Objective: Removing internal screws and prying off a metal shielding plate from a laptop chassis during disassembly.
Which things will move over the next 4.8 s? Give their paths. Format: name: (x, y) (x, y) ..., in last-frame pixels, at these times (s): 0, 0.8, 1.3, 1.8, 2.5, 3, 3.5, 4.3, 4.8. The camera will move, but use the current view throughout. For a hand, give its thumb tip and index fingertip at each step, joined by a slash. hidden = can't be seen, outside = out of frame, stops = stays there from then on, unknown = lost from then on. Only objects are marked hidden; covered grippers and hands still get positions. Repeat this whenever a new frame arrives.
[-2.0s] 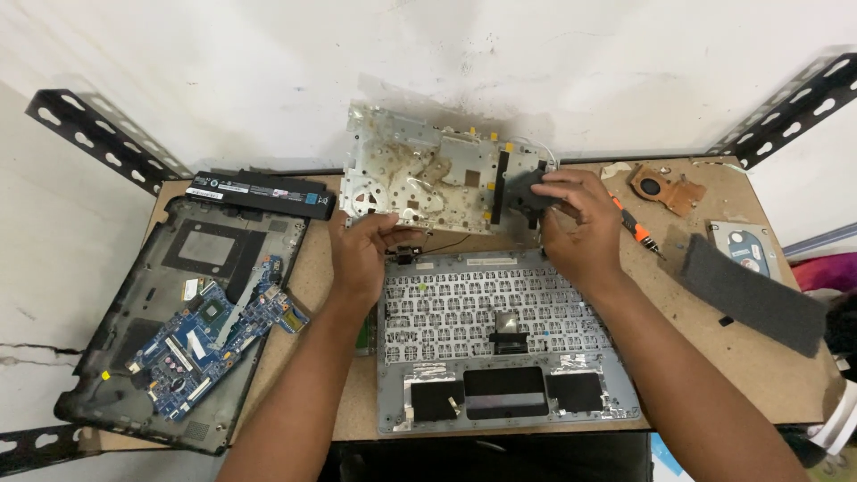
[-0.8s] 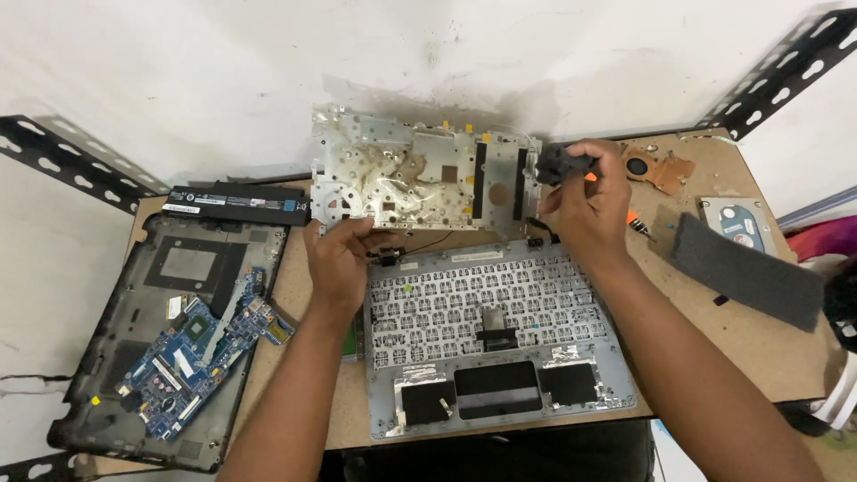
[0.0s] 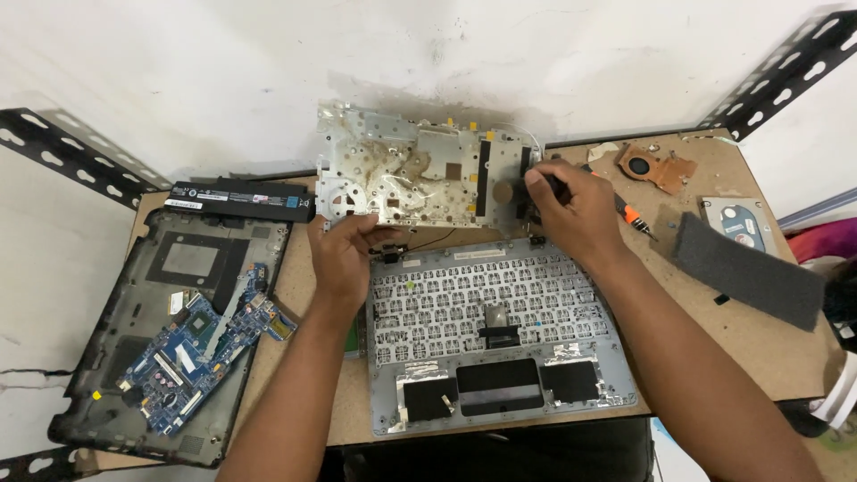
small folded black foam piece: (538, 195) (546, 198) (549, 196) (550, 195) (571, 182) (528, 195) (534, 191) (537, 199) (509, 200)
left hand: (374, 218)/(347, 199) (372, 217)/(330, 208) (373, 217)/(329, 209) (367, 217)/(344, 198) (358, 217)/(352, 205) (362, 215)/(345, 197) (364, 214)/(337, 203) (364, 213)/(328, 211) (366, 212)/(325, 211)
right hand: (530, 168)/(524, 175) (531, 189)/(525, 185) (533, 196)/(528, 186) (533, 192)/(527, 186) (545, 168)/(560, 179) (515, 196)/(524, 190) (526, 198)/(534, 190) (519, 202)/(528, 196) (501, 210)/(505, 183)

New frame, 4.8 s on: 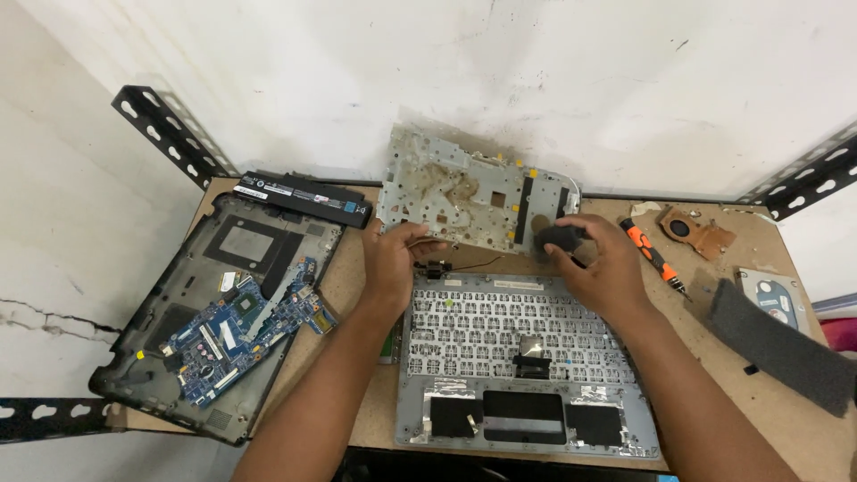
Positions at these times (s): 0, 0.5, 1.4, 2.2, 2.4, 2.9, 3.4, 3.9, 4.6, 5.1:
perforated metal shielding plate: (477, 197) (477, 199) (473, 196) (486, 184) (491, 196) (473, 187) (481, 204) (481, 199) (495, 198) (496, 198)
small folded black foam piece: (560, 238) (558, 242) (581, 241) (423, 212) (405, 205) (499, 211) (577, 235) (583, 224) (588, 224) (596, 225)
left hand: (422, 227)/(379, 220) (427, 225)/(381, 211) (429, 219)/(397, 194) (443, 225)/(425, 217) (446, 219)/(433, 205) (439, 232)/(416, 205) (435, 229)/(392, 206) (428, 242)/(428, 221) (445, 228)/(424, 243) (444, 227)/(422, 243)
right hand: (550, 246)/(558, 222) (552, 247)/(557, 226) (573, 243)/(567, 224) (426, 216)/(414, 195) (408, 205)/(394, 185) (491, 227)/(486, 197) (574, 246)/(577, 228) (587, 241)/(595, 212) (589, 236)/(592, 209) (592, 242)/(598, 197)

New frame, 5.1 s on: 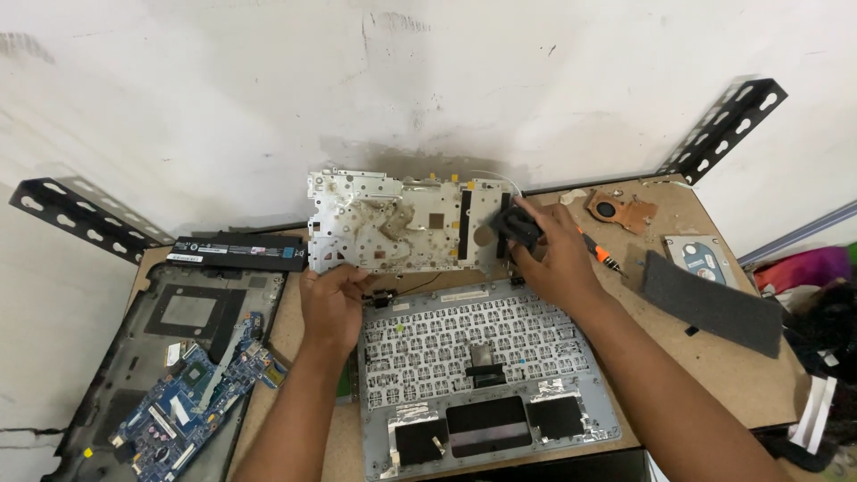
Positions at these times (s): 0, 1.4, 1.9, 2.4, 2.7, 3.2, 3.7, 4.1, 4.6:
perforated metal shielding plate: (412, 222) (420, 223) (422, 223) (423, 223) (423, 223) (420, 225) (429, 231) stops
small folded black foam piece: (518, 226) (519, 220) (518, 221) (518, 222) (527, 217) (564, 211) stops
left hand: (368, 260)/(347, 280) (372, 276)/(356, 238) (373, 279)/(354, 233) (370, 282)/(356, 242) (374, 279)/(358, 237) (374, 277)/(362, 246) (377, 277)/(361, 232) (380, 278)/(372, 230) (380, 276)/(375, 243)
right hand: (518, 243)/(514, 199) (529, 242)/(520, 192) (533, 246)/(523, 190) (535, 247)/(524, 188) (537, 234)/(528, 178) (553, 199)/(543, 181) (544, 195)/(551, 181) (553, 193)/(549, 190) (558, 195)/(558, 198)

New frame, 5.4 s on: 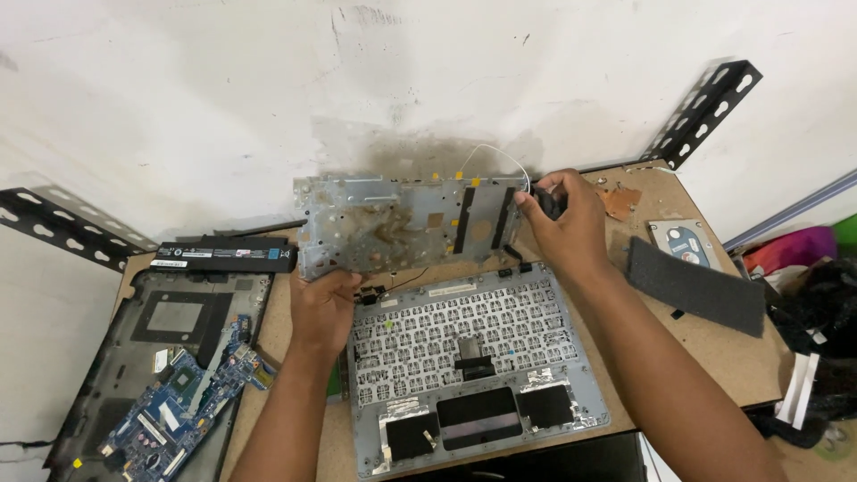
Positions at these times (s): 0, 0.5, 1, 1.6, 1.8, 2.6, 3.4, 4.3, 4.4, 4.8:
small folded black foam piece: (548, 204) (555, 209) (558, 212) (553, 216) (551, 217) (551, 220) (543, 225) (538, 231) stops
left hand: (364, 272)/(349, 230) (364, 274)/(343, 223) (365, 275)/(344, 226) (365, 270)/(352, 235) (363, 274)/(344, 231) (363, 275)/(338, 223) (366, 272)/(349, 232) (364, 268)/(345, 250) (366, 268)/(350, 264) (360, 276)/(342, 234)
right hand: (517, 199)/(540, 192) (525, 200)/(528, 200) (526, 206)/(529, 211) (527, 215)/(524, 222) (528, 210)/(523, 217) (530, 204)/(528, 219) (526, 209)/(524, 215) (521, 214)/(521, 218) stops

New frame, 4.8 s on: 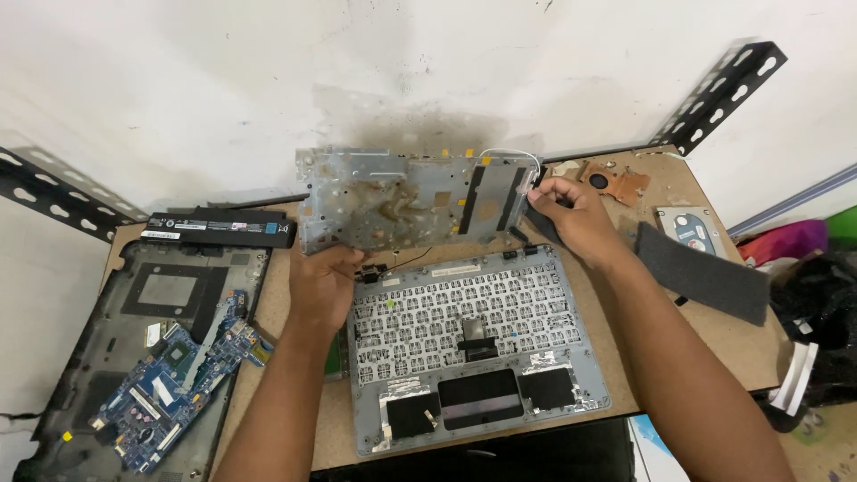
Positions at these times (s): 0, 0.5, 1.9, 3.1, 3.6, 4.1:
perforated metal shielding plate: (416, 202) (417, 202) (421, 206) (418, 199) (401, 193) (403, 189)
small folded black foam piece: (546, 216) (545, 217) (553, 216) (541, 222) (542, 215) (502, 230)
left hand: (363, 253)/(345, 208) (364, 253)/(352, 211) (364, 253)/(348, 200) (363, 244)/(346, 204) (360, 241)/(349, 240) (359, 242)/(345, 219)
right hand: (530, 197)/(529, 202) (533, 188)/(528, 197) (545, 179)/(541, 191) (531, 192)/(530, 198) (539, 181)/(553, 169) (492, 222)/(507, 209)

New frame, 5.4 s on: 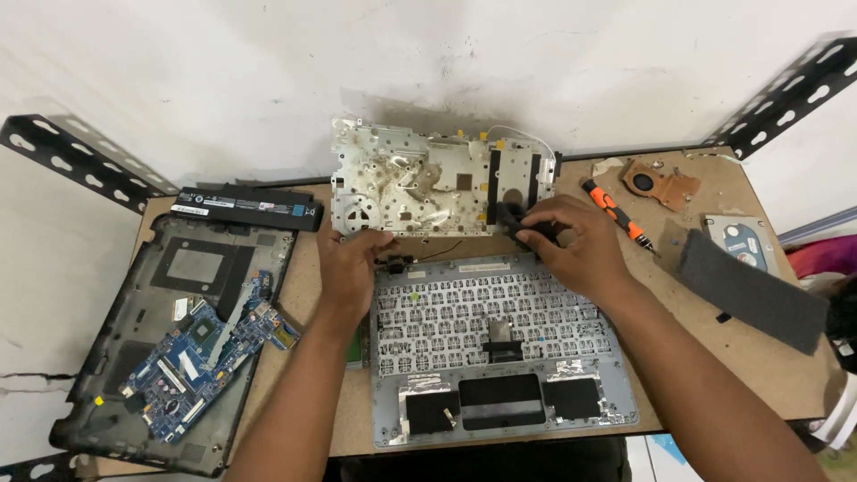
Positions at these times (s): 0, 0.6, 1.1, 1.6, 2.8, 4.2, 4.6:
small folded black foam piece: (530, 225) (525, 225) (518, 218) (533, 212) (521, 168) (523, 163) (514, 168)
left hand: (391, 241)/(375, 212) (391, 241)/(378, 216) (388, 238)/(376, 214) (395, 237)/(382, 212) (395, 235)/(363, 199) (396, 232)/(381, 203) (384, 231)/(382, 208)
right hand: (519, 228)/(522, 222) (524, 237)/(519, 212) (520, 232)/(524, 202) (529, 221)/(532, 201) (532, 172)/(529, 157) (522, 172)/(517, 155) (516, 182)/(512, 168)

